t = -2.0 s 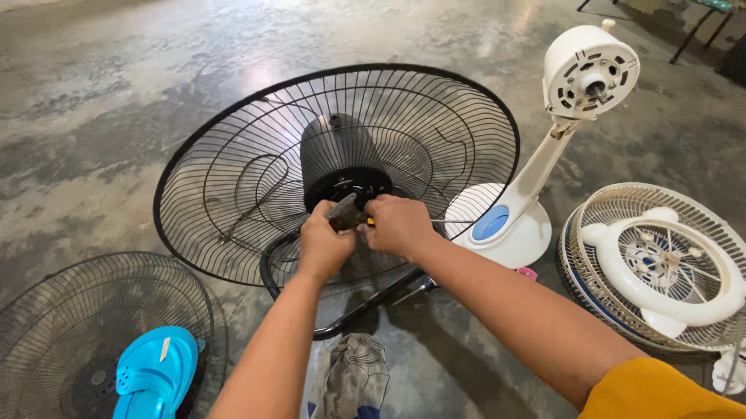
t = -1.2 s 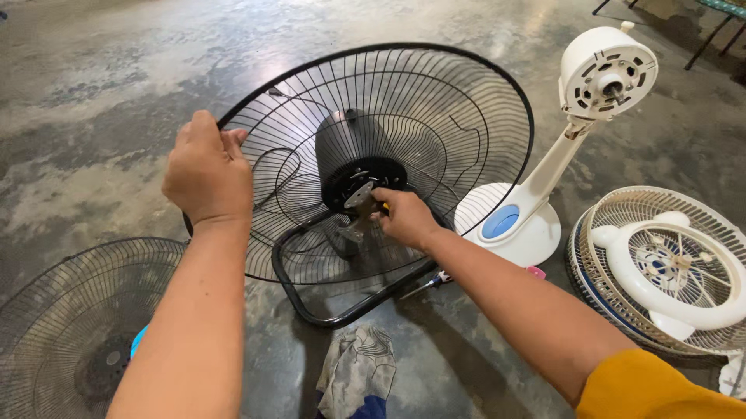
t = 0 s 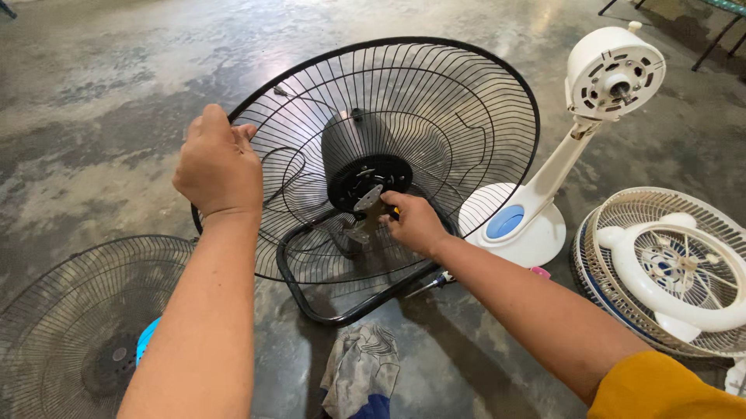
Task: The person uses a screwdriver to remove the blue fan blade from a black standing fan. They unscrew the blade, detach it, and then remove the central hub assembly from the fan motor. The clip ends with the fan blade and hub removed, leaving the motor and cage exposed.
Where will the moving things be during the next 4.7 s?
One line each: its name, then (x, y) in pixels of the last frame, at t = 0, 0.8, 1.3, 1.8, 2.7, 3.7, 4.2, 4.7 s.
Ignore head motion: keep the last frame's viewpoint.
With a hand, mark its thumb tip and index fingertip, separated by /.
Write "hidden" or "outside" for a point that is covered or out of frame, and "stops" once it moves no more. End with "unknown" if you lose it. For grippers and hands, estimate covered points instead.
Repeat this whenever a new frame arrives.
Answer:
three-armed metal blade hub: (367, 214) (336, 236) (261, 278) (171, 351) (197, 358) (176, 391) stops
yellow and black screwdriver: (395, 211) (366, 230) (299, 272) (257, 314) (252, 339) (354, 270) (365, 229) (260, 206)
left hand: (245, 125)/(223, 132) (243, 148)/(216, 128) (272, 259)/(264, 254) (143, 344)/(144, 329) (214, 381)/(221, 371) (352, 257)/(363, 253) (362, 214)/(375, 219) (276, 196)/(256, 195)
right hand: (378, 217)/(377, 196) (348, 240)/(352, 216) (284, 287)/(277, 261) (264, 324)/(254, 313) (262, 342)/(240, 340) (356, 284)/(344, 264) (390, 255)/(372, 220) (487, 144)/(533, 110)

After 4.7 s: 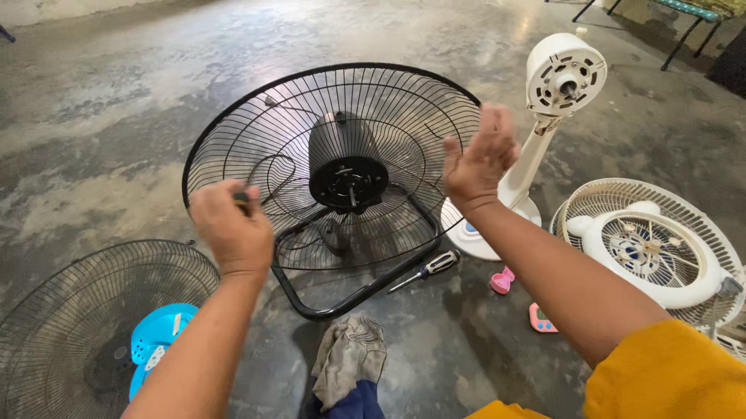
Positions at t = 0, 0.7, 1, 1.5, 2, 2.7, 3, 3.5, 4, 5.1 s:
yellow and black screwdriver: (242, 198) (165, 224) (164, 216) (151, 187) (151, 188) (173, 230) (169, 217) (172, 217) (185, 195) (327, 180)
black fan with wire cage: (349, 182) (348, 180) (345, 176) (338, 160) (334, 157) (334, 159) (336, 158) (337, 162) (336, 166) (328, 167)
left hand: (257, 189)/(238, 188) (188, 216)/(189, 224) (186, 207)/(189, 224) (174, 177)/(177, 201) (170, 175)/(173, 203) (187, 214)/(193, 236) (186, 205)/(189, 232) (189, 208)/(189, 233) (197, 177)/(176, 188) (328, 189)/(319, 179)
right hand: (449, 137)/(487, 105) (502, 144)/(485, 155) (497, 127)/(485, 145) (480, 88)/(477, 123) (468, 74)/(470, 110) (479, 138)/(474, 154) (484, 133)/(477, 158) (487, 138)/(482, 158) (480, 137)/(493, 140) (346, 187)/(346, 162)

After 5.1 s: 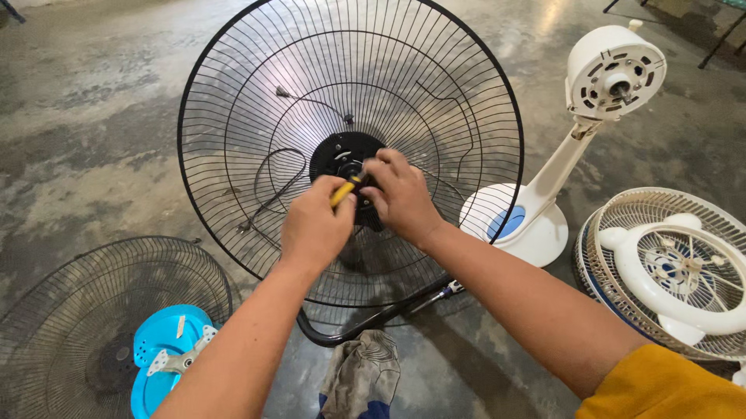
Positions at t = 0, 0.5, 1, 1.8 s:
yellow and black screwdriver: (349, 186) (314, 179) (313, 177) (328, 157)
left hand: (350, 197)/(340, 185) (313, 191)/(303, 182) (315, 187)/(305, 179) (325, 168)/(315, 174)
right hand: (368, 194)/(369, 168) (368, 213)/(351, 179) (368, 215)/(351, 179) (365, 219)/(349, 179)

